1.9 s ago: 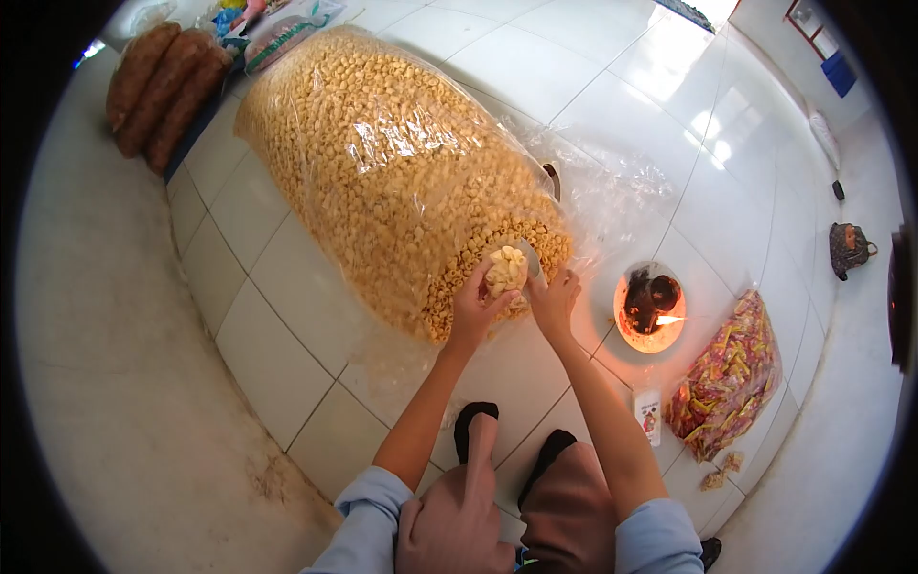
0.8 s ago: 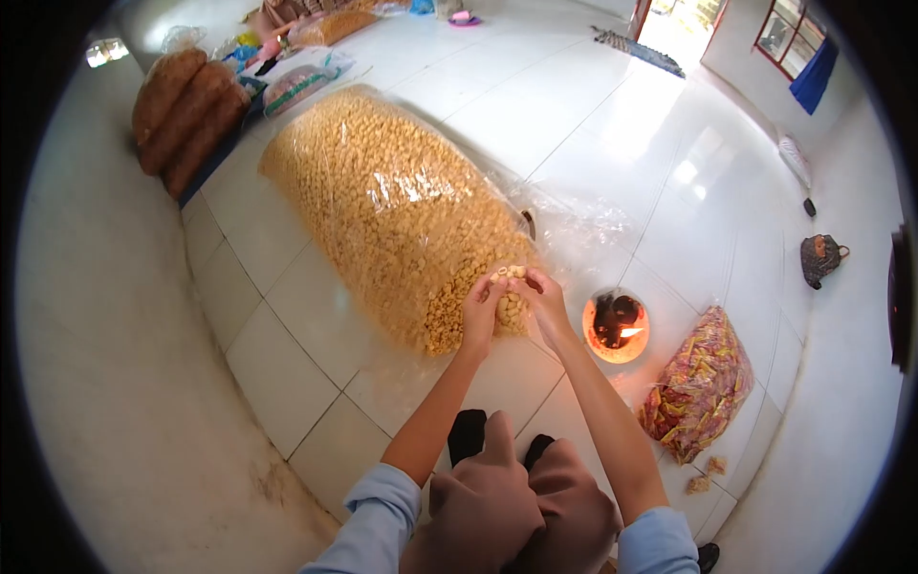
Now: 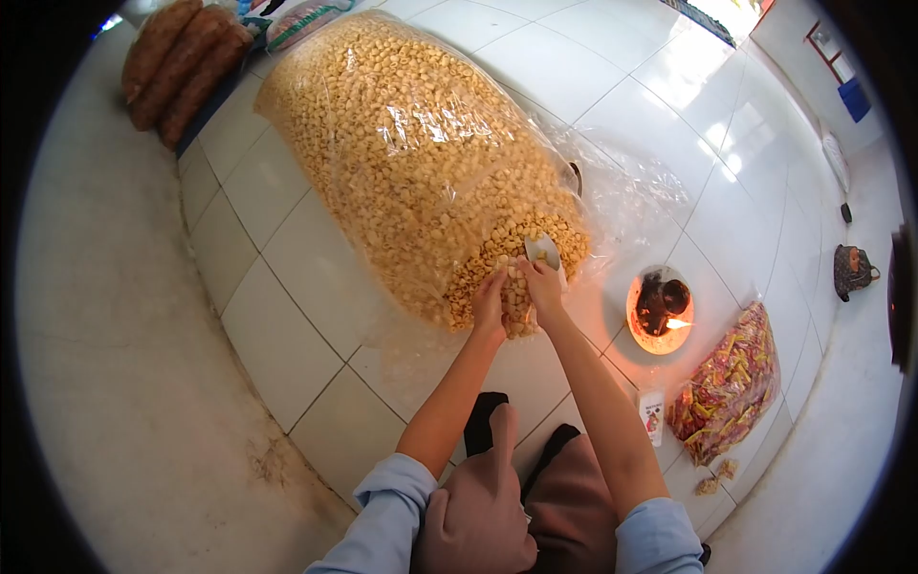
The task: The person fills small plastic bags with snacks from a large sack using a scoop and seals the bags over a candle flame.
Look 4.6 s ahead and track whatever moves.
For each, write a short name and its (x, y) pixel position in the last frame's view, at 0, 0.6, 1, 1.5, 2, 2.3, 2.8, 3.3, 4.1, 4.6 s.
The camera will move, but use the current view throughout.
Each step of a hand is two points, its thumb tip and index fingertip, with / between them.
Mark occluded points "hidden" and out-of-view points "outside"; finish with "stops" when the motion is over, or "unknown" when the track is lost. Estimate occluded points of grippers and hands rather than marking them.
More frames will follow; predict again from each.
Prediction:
small clear bag filled with snacks: (516, 298) (510, 293) (510, 300) (516, 304) (512, 291) (533, 281) (683, 333) (800, 452) (797, 431) (798, 426)
left hand: (503, 267)/(506, 271) (497, 260)/(502, 263) (495, 262)/(498, 273) (501, 265)/(506, 273) (496, 257)/(498, 263) (514, 243)/(516, 245) (681, 293)/(684, 293) (824, 402)/(821, 396) (813, 391)/(810, 381) (814, 382)/(815, 369)
right hand: (518, 261)/(519, 273) (509, 259)/(509, 261) (504, 273)/(505, 271) (512, 268)/(514, 269) (514, 258)/(518, 262) (539, 246)/(544, 247) (713, 306)/(716, 295) (838, 431)/(844, 426) (822, 416)/(837, 418) (829, 409)/(842, 408)

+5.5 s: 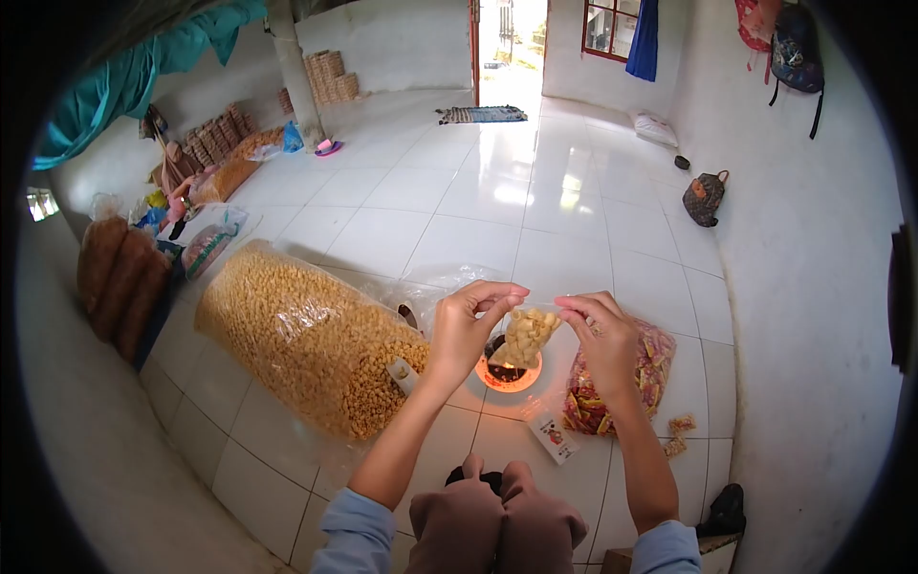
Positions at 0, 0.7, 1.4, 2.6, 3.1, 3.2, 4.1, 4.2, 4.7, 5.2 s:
small clear bag filled with snacks: (526, 337) (537, 349) (519, 380) (518, 401) (520, 389) (519, 388) (503, 405) stops
left hand: (514, 297)/(519, 289) (521, 319)/(515, 312) (505, 346)/(503, 345) (505, 378)/(503, 382) (502, 370)/(503, 371) (501, 369)/(502, 370) (495, 384)/(494, 386) stops
right hand: (565, 312)/(563, 302) (566, 318)/(570, 314) (539, 347)/(535, 347) (527, 377)/(526, 380) (527, 366)/(526, 367) (525, 364)/(524, 366) (505, 383)/(505, 384) (505, 383)/(506, 386) (516, 378)/(515, 377) (519, 387)/(519, 389)

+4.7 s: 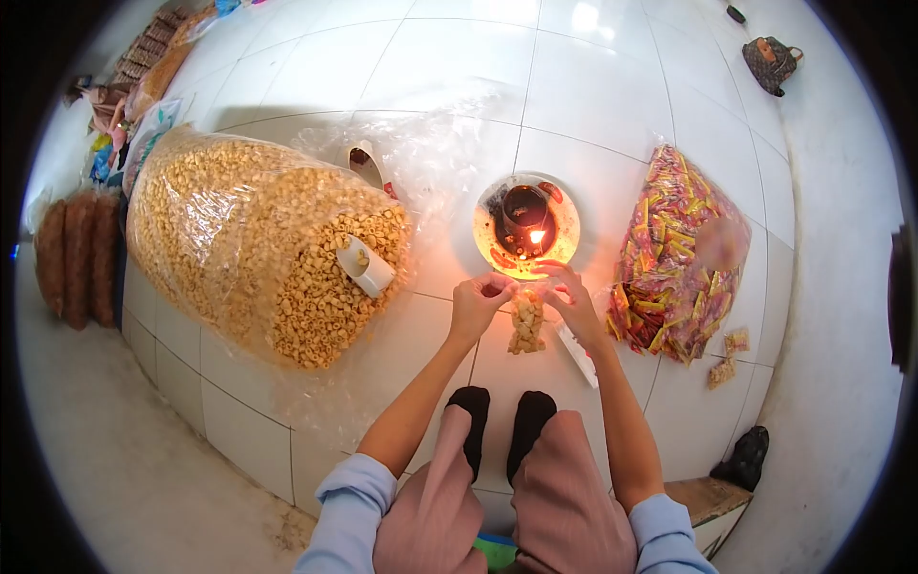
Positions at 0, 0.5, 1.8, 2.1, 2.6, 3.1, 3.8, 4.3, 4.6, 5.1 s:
small clear bag filled with snacks: (526, 321) (526, 320) (538, 303) (536, 299) (544, 293) (548, 286) (535, 285) (543, 315) (541, 309) (549, 304)
left hand: (513, 285)/(513, 287) (512, 285)/(514, 285) (529, 265)/(523, 266) (530, 262)/(524, 263) (524, 261)/(520, 261) (520, 254)/(519, 255) (508, 267)/(507, 269) (530, 280)/(525, 278) (529, 274)/(523, 274) (528, 267)/(524, 267)
right hand: (546, 282)/(544, 275) (548, 289)/(548, 288) (551, 266)/(545, 263) (552, 266)/(547, 264) (550, 258)/(547, 255) (554, 250)/(549, 250) (540, 260)/(536, 257) (553, 268)/(547, 277) (561, 264)/(551, 264) (556, 267)/(553, 268)

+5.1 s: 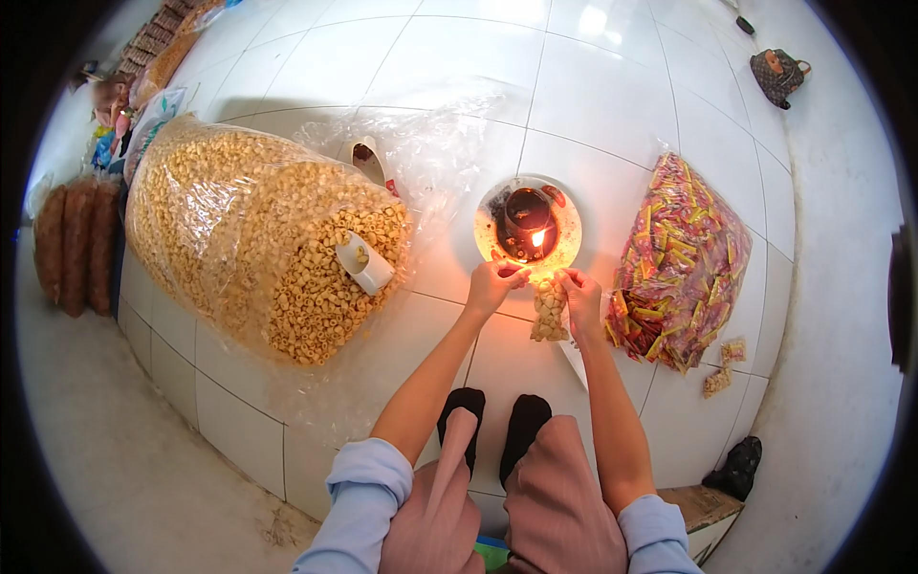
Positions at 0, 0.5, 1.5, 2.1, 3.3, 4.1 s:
small clear bag filled with snacks: (548, 309) (546, 305) (538, 289) (546, 285) (566, 321) (621, 349)
left hand: (529, 271)/(525, 270) (533, 269)/(533, 269) (515, 255)/(513, 258) (520, 251)/(521, 254) (547, 283)/(538, 295) (634, 347)/(629, 319)
right hand: (556, 272)/(554, 273) (557, 269)/(554, 269) (552, 256)/(549, 252) (558, 247)/(557, 247) (578, 285)/(577, 286) (666, 332)/(667, 315)

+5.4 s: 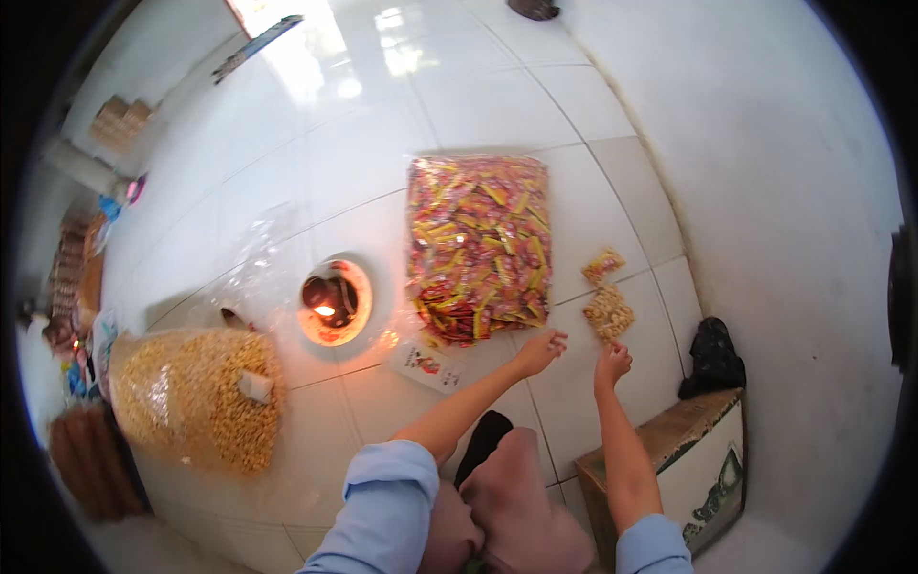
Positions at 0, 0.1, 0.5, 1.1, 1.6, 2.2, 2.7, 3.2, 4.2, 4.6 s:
small empty clear plastic bag: hidden hidden hidden hidden (374, 351) (373, 361) (347, 365) (247, 404) (194, 416) (187, 428)
white printed pack of plastic bags: (427, 367) (427, 367) (427, 367) (427, 367) (429, 369) (442, 364) (439, 365) (451, 354) stops
left hand: (558, 344)/(562, 329) (518, 373)/(524, 362) (318, 469)/(318, 462) (363, 357)/(357, 343) (368, 347)/(368, 345) (372, 359)/(368, 359) (339, 361)/(338, 359) (235, 401)/(237, 401) (197, 423)/(195, 417) (210, 436)/(166, 419)
right hand: (607, 346)/(614, 346) (575, 363)/(574, 363) (452, 382)/(452, 385) (378, 345)/(363, 330) (380, 343)/(378, 341) (375, 354)/(371, 347) (351, 360)/(350, 352) (281, 373)/(283, 366) (196, 418)/(195, 411) (187, 427)/(188, 422)

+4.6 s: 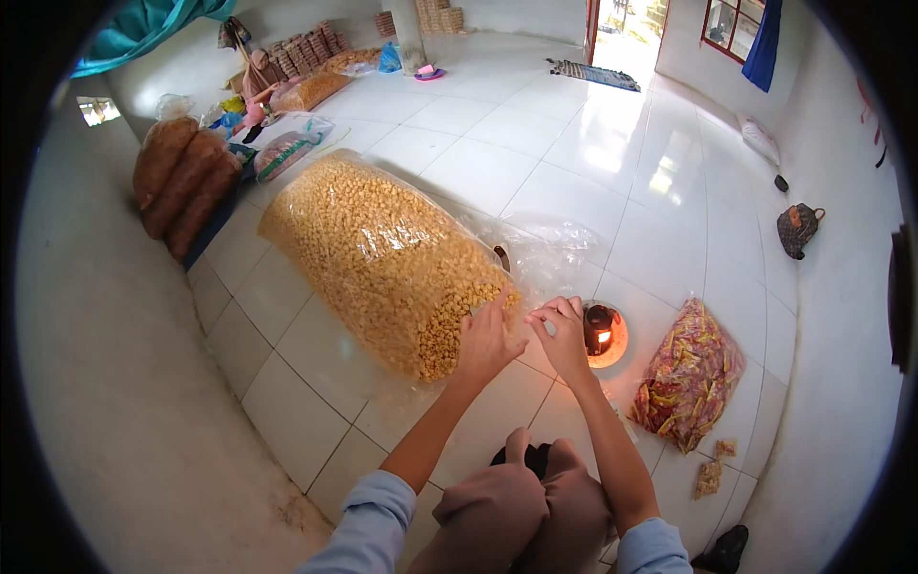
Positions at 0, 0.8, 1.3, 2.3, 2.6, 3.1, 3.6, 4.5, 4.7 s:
white plastic scoop: (486, 320) (486, 320) (486, 320) (486, 320) (486, 320) (486, 320) (485, 318) (489, 317) (499, 298)
small empty clear plastic bag: (519, 319) (521, 323) (517, 316) (482, 323) (477, 333) (480, 340) (452, 345) (442, 330) (455, 320)
left hand: (522, 341)/(508, 292) (518, 338)/(509, 308) (518, 333)/(506, 307) (485, 329)/(475, 308) (483, 345)/(474, 326) (483, 352)/(478, 334) (463, 344)/(452, 339) (452, 331)/(440, 323) (466, 322)/(453, 312)
right hand: (529, 320)/(533, 318) (533, 321)/(534, 320) (530, 314)/(535, 306) (484, 325)/(481, 320) (490, 330)/(477, 328) (487, 338)/(484, 335) (480, 335)/(498, 312) (489, 330)/(492, 303) (508, 312)/(506, 281)

